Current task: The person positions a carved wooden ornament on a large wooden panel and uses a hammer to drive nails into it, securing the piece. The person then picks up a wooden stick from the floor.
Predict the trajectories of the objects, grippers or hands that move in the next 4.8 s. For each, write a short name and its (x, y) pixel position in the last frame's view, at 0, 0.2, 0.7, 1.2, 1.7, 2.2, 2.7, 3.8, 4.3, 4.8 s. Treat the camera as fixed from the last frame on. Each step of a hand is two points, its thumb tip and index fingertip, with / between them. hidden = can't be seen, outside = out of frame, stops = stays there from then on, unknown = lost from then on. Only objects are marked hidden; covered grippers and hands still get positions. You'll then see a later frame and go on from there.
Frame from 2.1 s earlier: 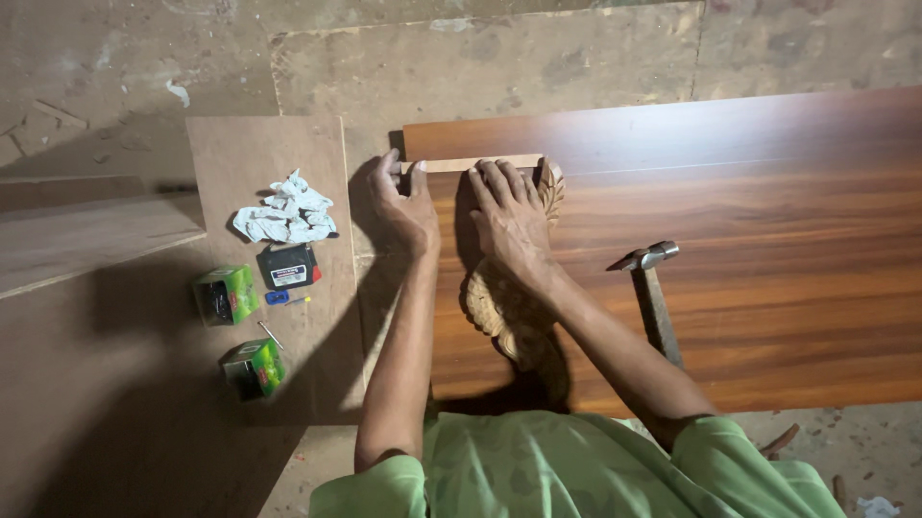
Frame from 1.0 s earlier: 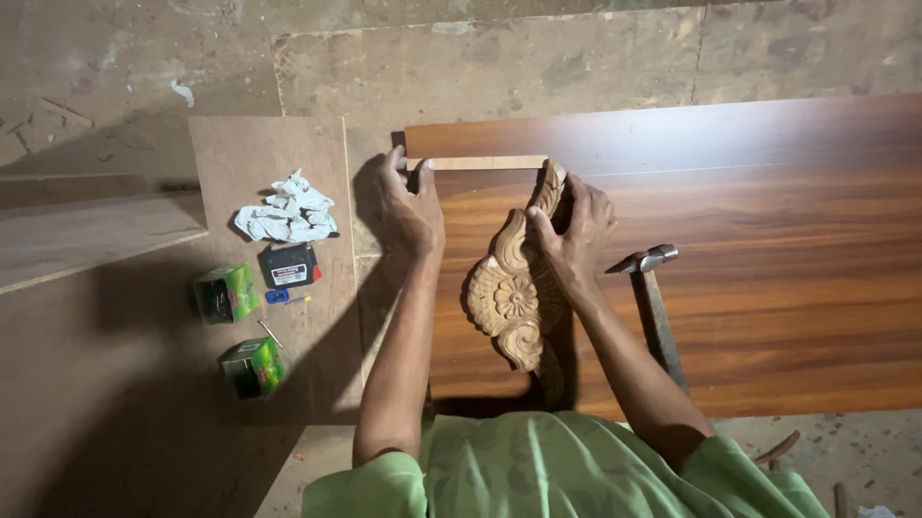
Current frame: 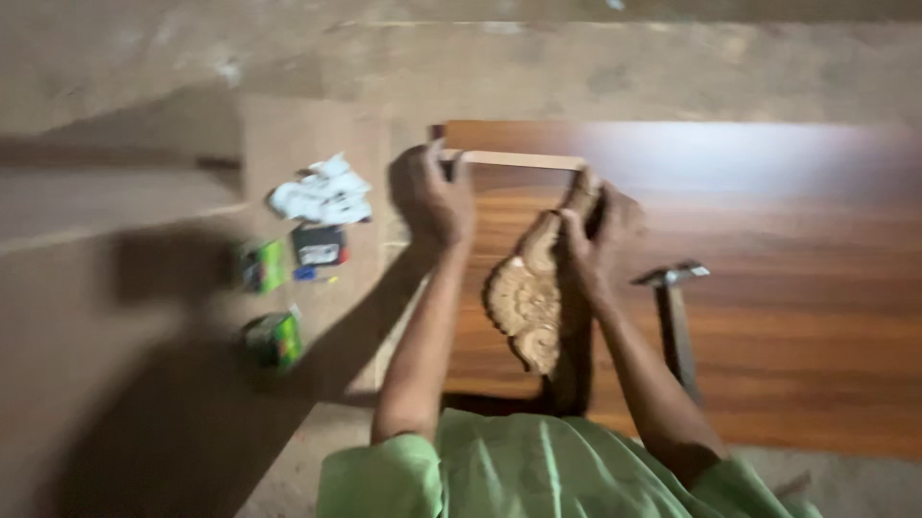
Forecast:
carved wooden ornament: (532, 298) (538, 296) (532, 294) (540, 294) (537, 296) (541, 295) (539, 294) (543, 298) (548, 298) (556, 292)
thin wooden strip: (513, 160) (514, 162) (514, 162) (516, 159) (514, 165) (513, 161) (516, 161) (521, 179) stops
hammer with wooden handle: (677, 335) (677, 335) (677, 335) (677, 335) (677, 335) (677, 335) (677, 335) (677, 335) (677, 335) (671, 316)
left hand: (466, 156)/(442, 142) (468, 157)/(433, 139) (468, 158)/(435, 140) (468, 158)/(429, 136) (469, 159)/(429, 137) (468, 157)/(429, 139) (468, 159)/(432, 143) (581, 218)/(563, 192) (588, 213)/(567, 198) (588, 210)/(568, 194)
right hand: (566, 217)/(605, 188) (564, 215)/(608, 184) (567, 216)/(610, 186) (562, 212)/(604, 184) (566, 215)/(607, 186) (564, 213)/(606, 184) (563, 213)/(605, 184) (577, 210)/(608, 182) (576, 223)/(613, 184) (677, 349)/(694, 338)

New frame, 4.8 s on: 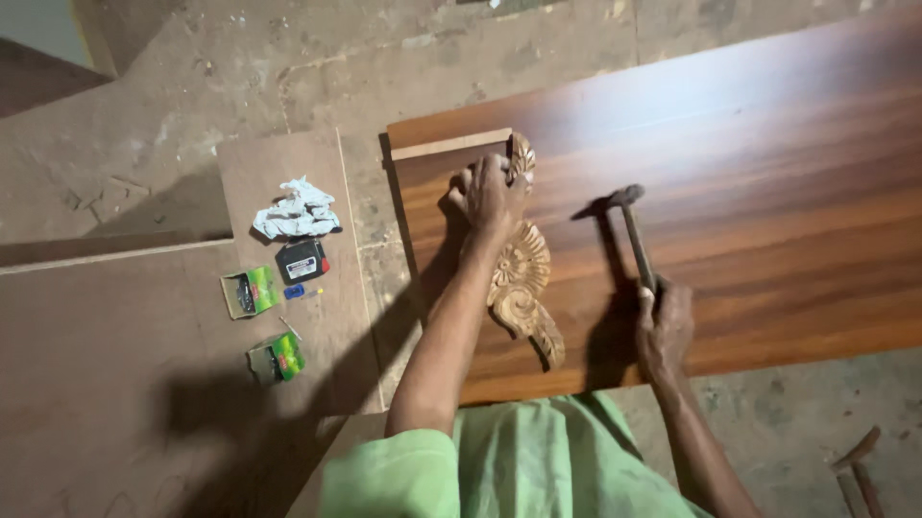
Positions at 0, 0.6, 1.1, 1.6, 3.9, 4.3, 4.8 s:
carved wooden ornament: (520, 259) (522, 254) (520, 265) (520, 263) (502, 270) stops
thin wooden strip: (451, 144) (451, 144) (451, 144) (451, 144) (398, 200) (475, 394) (484, 393)
hammer with wooden handle: (644, 266) (599, 208) (621, 205) (611, 229) (669, 270) stops
left hand: (528, 176)/(507, 167) (522, 183)/(506, 172) (527, 183)/(506, 168) (528, 175)/(482, 138) (373, 212)/(351, 204) (427, 391)/(412, 383) (446, 383)/(428, 371)
right hand: (643, 285)/(656, 271) (607, 251)/(611, 219) (622, 244)/(625, 221) (603, 241)/(603, 217) (453, 211)/(436, 194) (487, 405)/(466, 381) (502, 401)/(481, 380)

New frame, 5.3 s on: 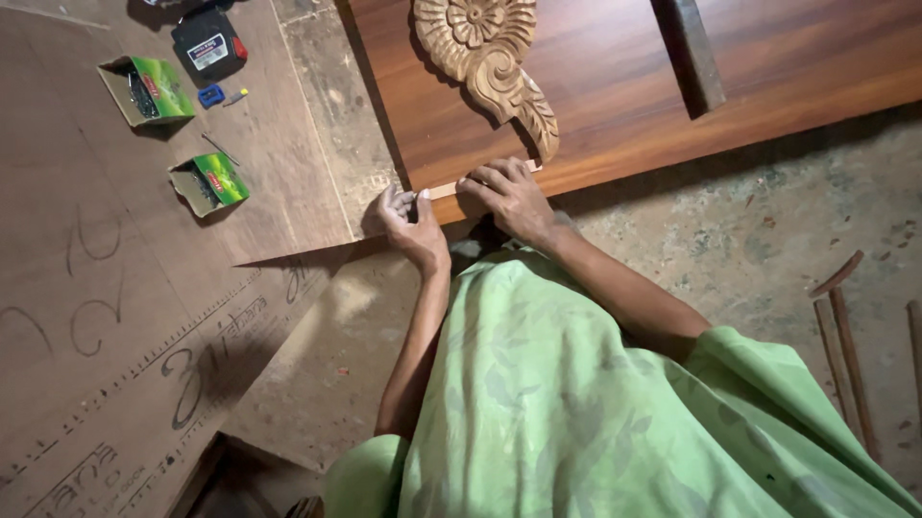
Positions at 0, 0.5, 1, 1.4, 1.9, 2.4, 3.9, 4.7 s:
thin wooden strip: (470, 184) (464, 184) (480, 181) (473, 180) (470, 182) (473, 180) (480, 180) (275, 144)
hammer with wooden handle: (690, 35) (690, 35) (690, 35) outside (696, 104) (696, 89) (641, 173) (662, 151)
left hand: (422, 194)/(392, 185) (432, 191)/(397, 184) (443, 191)/(403, 185) (442, 189)/(402, 185) (441, 189)/(403, 184) (441, 188)/(404, 183) (442, 198)/(428, 184) (456, 112)/(436, 90)
right hand: (491, 202)/(464, 181) (479, 202)/(458, 181) (628, 36)/outside outside (597, 152)/(535, 149) (584, 174)/(530, 159) (622, 191)/(631, 174) (668, 214)/(693, 162)

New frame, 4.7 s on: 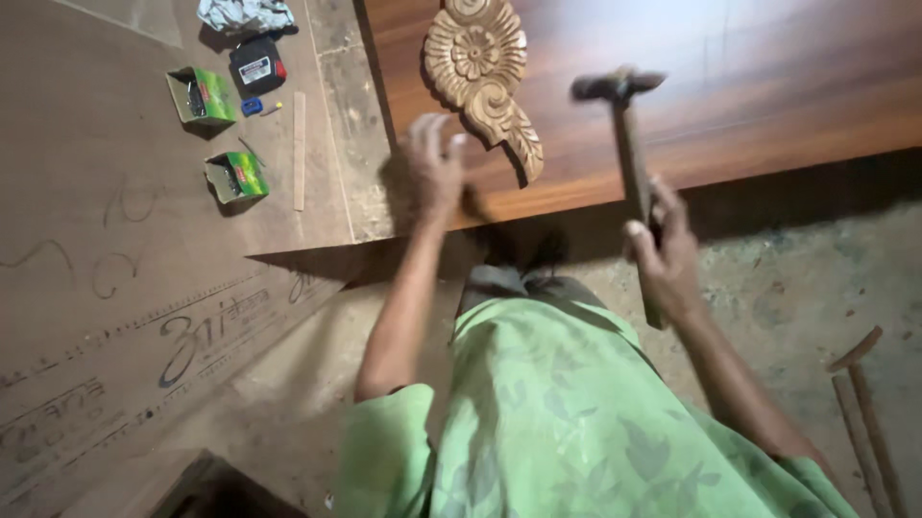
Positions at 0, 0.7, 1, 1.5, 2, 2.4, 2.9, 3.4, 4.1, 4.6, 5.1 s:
hammer with wooden handle: (635, 180) (577, 101) (564, 86) (583, 78) (556, 94) (508, 82) (535, 77) (553, 93) (582, 83) (595, 82) (640, 50)
thin metal nail punch: (252, 152) (252, 152) (252, 152) (252, 152) (252, 152) (252, 152) (252, 152) (252, 152) hidden hidden (435, 36)
left hand: (454, 133)/(438, 112) (502, 81)/(448, 49) (510, 78)/(448, 42) (510, 83)/(450, 50) (502, 101)/(435, 82) (504, 106)/(434, 87) (506, 114)/(439, 94) (502, 102)/(434, 84) (247, 132)/(230, 126) (271, 124)/(254, 123) (440, 43)/(430, 23)
right hand: (634, 230)/(657, 185) (594, 160)/(599, 118) (590, 127)/(591, 90) (606, 128)/(610, 87) (579, 143)/(576, 97) (540, 120)/(528, 79) (560, 128)/(553, 84) (550, 146)/(547, 96) (591, 151)/(605, 99) (606, 142)/(621, 99) (640, 108)/(656, 64)

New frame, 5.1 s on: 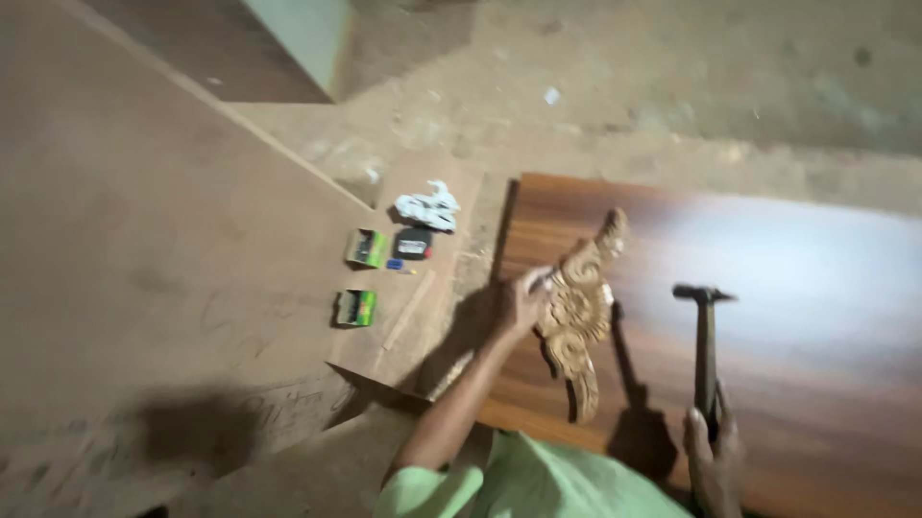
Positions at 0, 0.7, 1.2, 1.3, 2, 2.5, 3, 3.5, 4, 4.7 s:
hammer with wooden handle: (706, 367) (704, 358) (713, 327) (708, 304) (747, 301) (754, 267) (695, 279) (694, 285) (694, 276) (735, 249)
thin metal nail punch: (546, 281) (620, 216) (626, 218) (624, 219) (627, 215) (623, 221) stops
left hand: (548, 284)/(546, 269) (613, 224)/(612, 217) (619, 225)/(623, 212) (616, 229)/(623, 215) (619, 224)/(623, 214) (618, 229)/(618, 218) (611, 227)/(619, 219) (611, 230)/(615, 220) (619, 226)/(620, 213) (619, 233)/(621, 220)
right hand: (694, 413)/(718, 384) (683, 393)/(718, 368) (701, 360)/(732, 328) (705, 346)/(730, 313) (722, 305)/(727, 289) (732, 291)/(742, 271) (703, 301)/(699, 266) (696, 313)/(699, 273) (699, 310)/(710, 271) (734, 300)/(740, 265)

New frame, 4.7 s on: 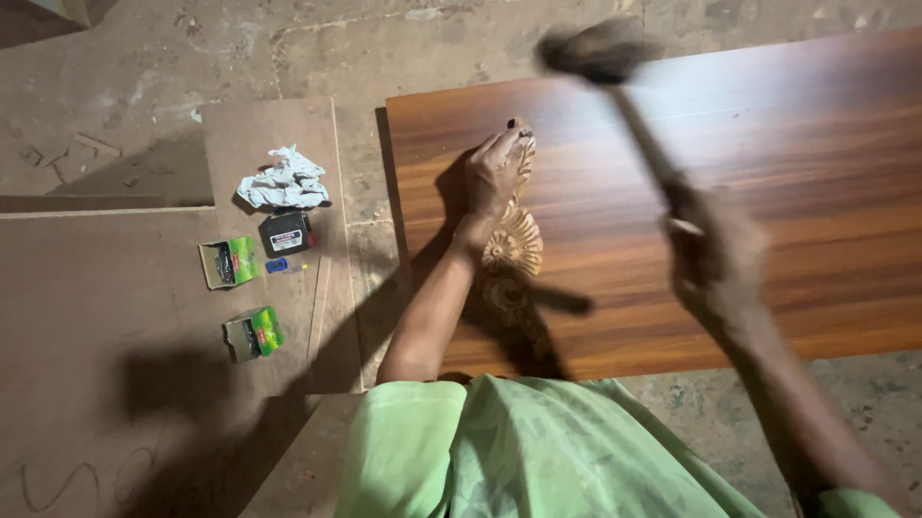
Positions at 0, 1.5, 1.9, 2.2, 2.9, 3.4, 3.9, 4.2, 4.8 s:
hammer with wooden handle: (661, 164) (665, 355) (656, 430) (665, 461) (620, 407) (621, 408) (627, 402) (619, 402) (642, 411)
thin metal nail punch: (523, 135) (514, 231) (537, 337) (539, 341) (541, 336) stops
left hand: (520, 145)/(518, 130) (516, 242)/(519, 233) (537, 342)/(537, 332) (540, 344)/(541, 333) (536, 341)/(539, 332) (535, 345)/(539, 335) (541, 343)/(539, 334) stops
right hand: (670, 224)/(672, 184) (652, 401)/(674, 368) (653, 463)/(669, 433) (659, 489)/(679, 461) (644, 436)/(640, 405) (640, 448)/(638, 417) (654, 438)/(648, 411) (646, 430)/(632, 398) (653, 451)/(659, 423)

